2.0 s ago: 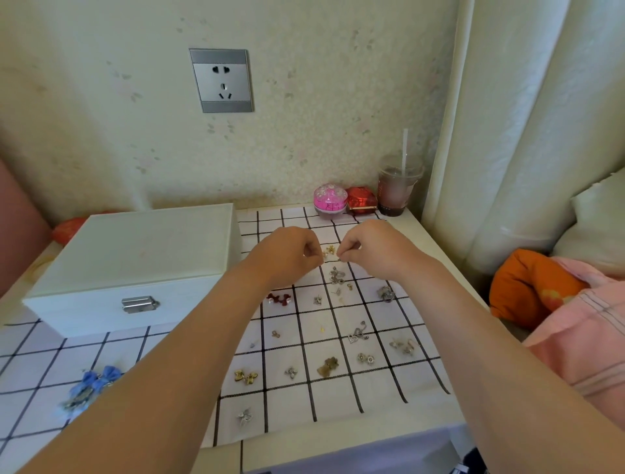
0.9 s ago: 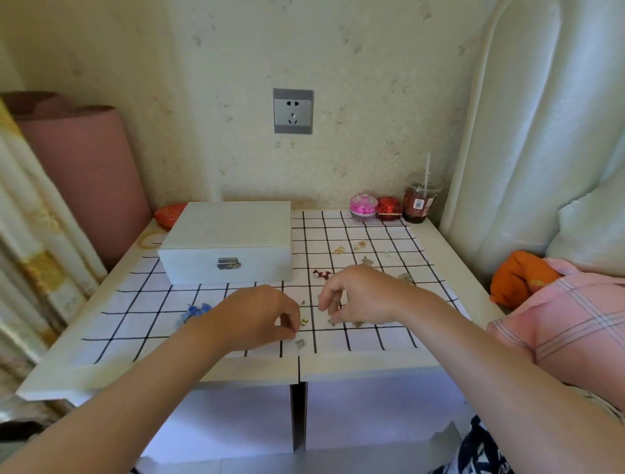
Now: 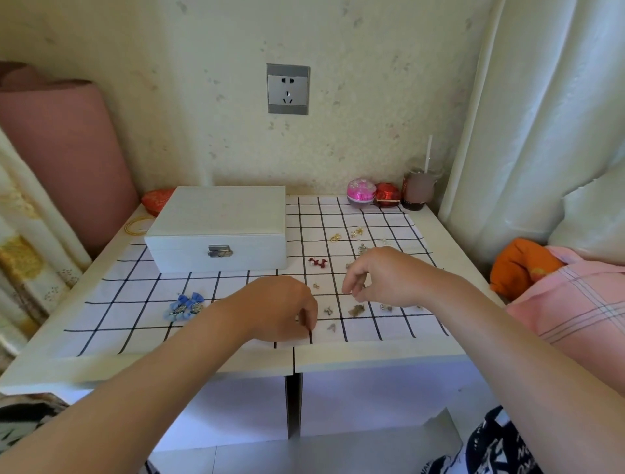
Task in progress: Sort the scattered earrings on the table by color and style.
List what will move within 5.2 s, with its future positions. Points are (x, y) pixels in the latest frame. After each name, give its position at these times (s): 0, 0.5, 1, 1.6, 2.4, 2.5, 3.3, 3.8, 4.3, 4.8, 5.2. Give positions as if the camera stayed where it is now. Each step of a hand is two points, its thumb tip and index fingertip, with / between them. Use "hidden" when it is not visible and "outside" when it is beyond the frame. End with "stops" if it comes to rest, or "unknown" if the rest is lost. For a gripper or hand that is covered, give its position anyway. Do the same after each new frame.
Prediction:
pale silver earring: hidden hidden (357, 241) (353, 230) (345, 239) (344, 244) (326, 299) (324, 326) (325, 330) stops
silver flower earring: hidden hidden (363, 246) (358, 230) (348, 264) (347, 263) (331, 298) (331, 303) stops
left hand: (308, 328)/(314, 327) (348, 257)/(350, 257) (354, 240)/(359, 238) (362, 232)/(360, 227) (341, 240)/(348, 236) (343, 245)/(346, 239) (328, 301)/(330, 298) (324, 330)/(330, 320) (326, 322)/(326, 311) (328, 303)/(324, 301) (338, 272)/(335, 267)
right hand: (356, 294)/(344, 296) (396, 234)/(387, 231) (364, 246)/(362, 243) (357, 229)/(355, 229) (349, 266)/(346, 263) (351, 263)/(346, 261) (332, 295)/(328, 294) (331, 292)/(323, 293) (340, 296)/(328, 300) (337, 305)/(333, 302) (361, 250)/(353, 247)

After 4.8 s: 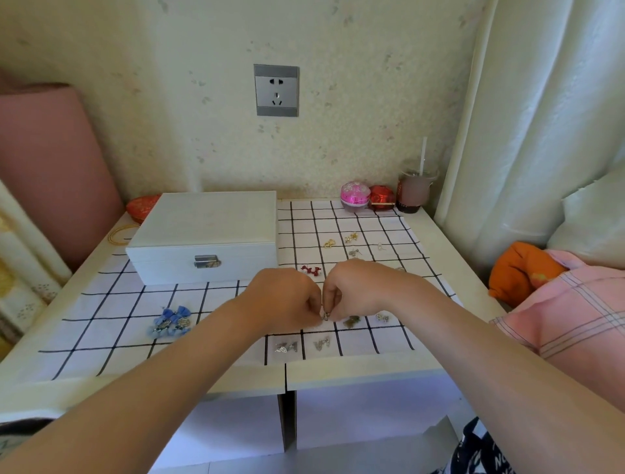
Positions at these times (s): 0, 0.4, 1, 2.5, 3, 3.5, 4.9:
small silver stud earring: hidden hidden (354, 252) (338, 268) (344, 275) stops
left hand: (322, 314)/(317, 312) (331, 282)/(329, 276) (353, 245)/(355, 238) (337, 263)/(338, 263) (348, 268)/(349, 262) (358, 260)/(363, 263) (341, 258)/(341, 256)
right hand: (331, 317)/(326, 313) (355, 257)/(347, 255) (363, 253)/(356, 250) (341, 270)/(337, 269) (366, 249)/(359, 248) (362, 241)/(361, 243) (355, 248)/(352, 245)

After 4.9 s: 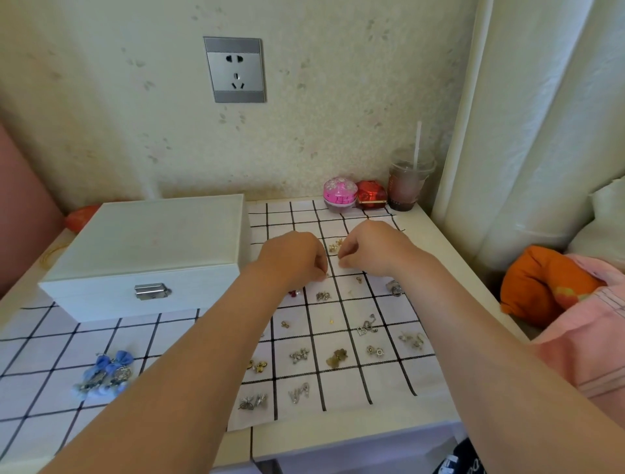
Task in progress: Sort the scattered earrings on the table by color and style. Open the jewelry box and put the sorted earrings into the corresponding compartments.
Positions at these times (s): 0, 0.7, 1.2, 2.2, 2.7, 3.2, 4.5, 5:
tiny silver stud earring: (329, 273) (343, 236) (334, 246) (271, 326) (260, 334) hidden (261, 336) (261, 336)
left hand: (324, 272)/(324, 270) (349, 242)/(353, 236) (339, 246)/(334, 246) (271, 322)/(274, 323) (256, 329)/(261, 317) (329, 315)/(332, 309) (138, 287)/(136, 301) (155, 284)/(127, 312)
right hand: (340, 260)/(337, 255) (344, 234)/(344, 220) (346, 255)/(338, 241) (300, 304)/(292, 299) (298, 286)/(288, 288) (336, 290)/(328, 290) (210, 271)/(194, 232) (165, 280)/(167, 234)

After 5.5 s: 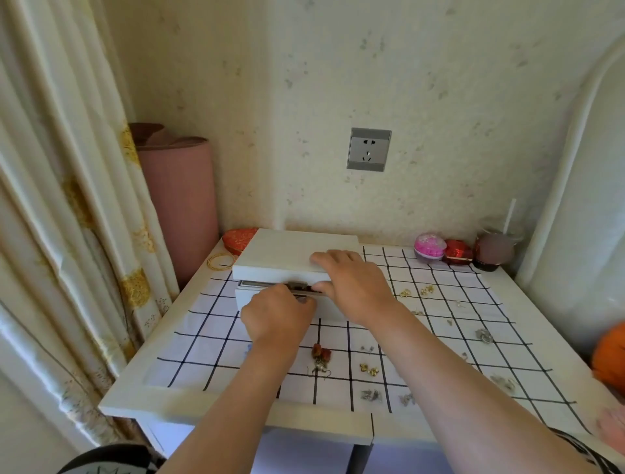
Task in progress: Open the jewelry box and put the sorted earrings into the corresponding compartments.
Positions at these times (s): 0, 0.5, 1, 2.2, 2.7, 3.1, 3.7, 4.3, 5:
white jewelry box: (295, 271) (306, 268) (302, 246) stops
orange flower drop earring: (316, 354) (316, 354) (316, 354) (315, 348) (300, 307) (276, 257) (280, 276) hidden hidden
red flower drop earring: (325, 358) (325, 358) (325, 358) (323, 355) (322, 339) (305, 257) (288, 263) (289, 281) hidden
left hand: (305, 295)/(287, 307) (291, 232)/(285, 207) (313, 219)/(300, 174) (319, 354)/(321, 347) (306, 322)/(308, 308) (278, 257)/(284, 249) (284, 280)/(286, 272) (287, 277)/(286, 276) (272, 283)/(277, 276)
right hand: (314, 281)/(314, 254) (342, 233)/(333, 220) (344, 213)/(340, 176) (328, 361)/(319, 347) (323, 342)/(315, 334) (306, 258)/(299, 249) (284, 266)/(283, 257) (303, 262)/(292, 267) (287, 282)/(276, 284)

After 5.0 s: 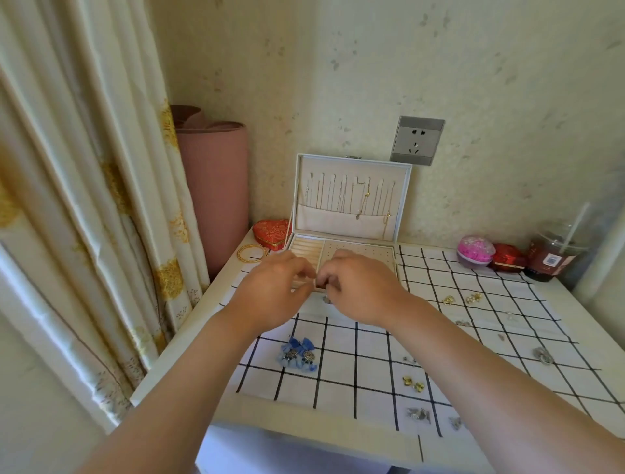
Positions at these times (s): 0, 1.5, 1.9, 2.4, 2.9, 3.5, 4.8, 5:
blue flower earring: (308, 355) (326, 270) (337, 265) (337, 281) (342, 287) hidden (337, 285) (337, 285)
blue flower earring: (290, 353) (290, 353) (290, 353) (290, 353) (290, 353) (290, 353) (327, 266) (332, 260)
left hand: (311, 282)/(316, 275) (323, 268)/(329, 264) (337, 266)/(337, 260) (323, 281)/(337, 278) (332, 295)/(339, 285) (293, 325)/(302, 314) (321, 261)/(327, 257) (332, 254)/(334, 248)
right hand: (327, 283)/(314, 284) (330, 266)/(328, 257) (341, 264)/(335, 262) (341, 277)/(334, 278) (353, 279)/(335, 289) (338, 277)/(323, 281) (335, 251)/(328, 253) (333, 246)/(332, 243)

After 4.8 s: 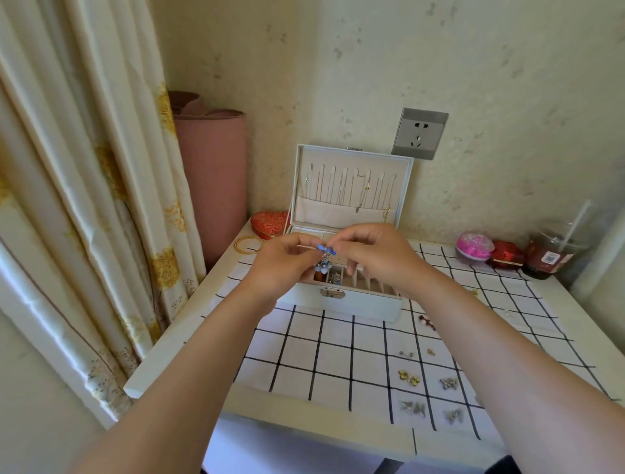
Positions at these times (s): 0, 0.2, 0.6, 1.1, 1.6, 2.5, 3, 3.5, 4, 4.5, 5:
blue flower earring: (325, 258) (330, 253) (335, 246) (336, 273) (334, 276) (335, 276) (337, 273) (337, 273) (337, 273) hidden hidden
gold stud earring: (403, 375) (403, 375) (403, 375) (403, 375) (403, 375) (403, 375) (403, 375) (403, 375) (408, 375) (391, 312) (360, 251)
gold stud earring: (414, 381) (414, 381) (414, 381) (414, 381) (414, 381) (414, 381) (414, 381) (414, 381) (415, 380) (395, 313) (365, 251)
left hand: (320, 253)/(326, 249) (331, 246)/(333, 241) (332, 240)/(330, 234) (319, 270)/(325, 265) (323, 277)/(331, 268) (331, 270)/(335, 257) (323, 274)/(330, 263) (384, 348)/(386, 344) (413, 375)/(413, 369) (392, 312)/(396, 307) (363, 256)/(364, 258)
right hand: (334, 243)/(327, 246) (332, 238)/(332, 235) (333, 248)/(335, 239) (343, 269)/(339, 266) (341, 267)/(327, 268) (352, 266)/(335, 273) (354, 266)/(333, 268) (395, 346)/(386, 343) (417, 390)/(414, 378) (398, 311)/(398, 322) (368, 251)/(366, 256)

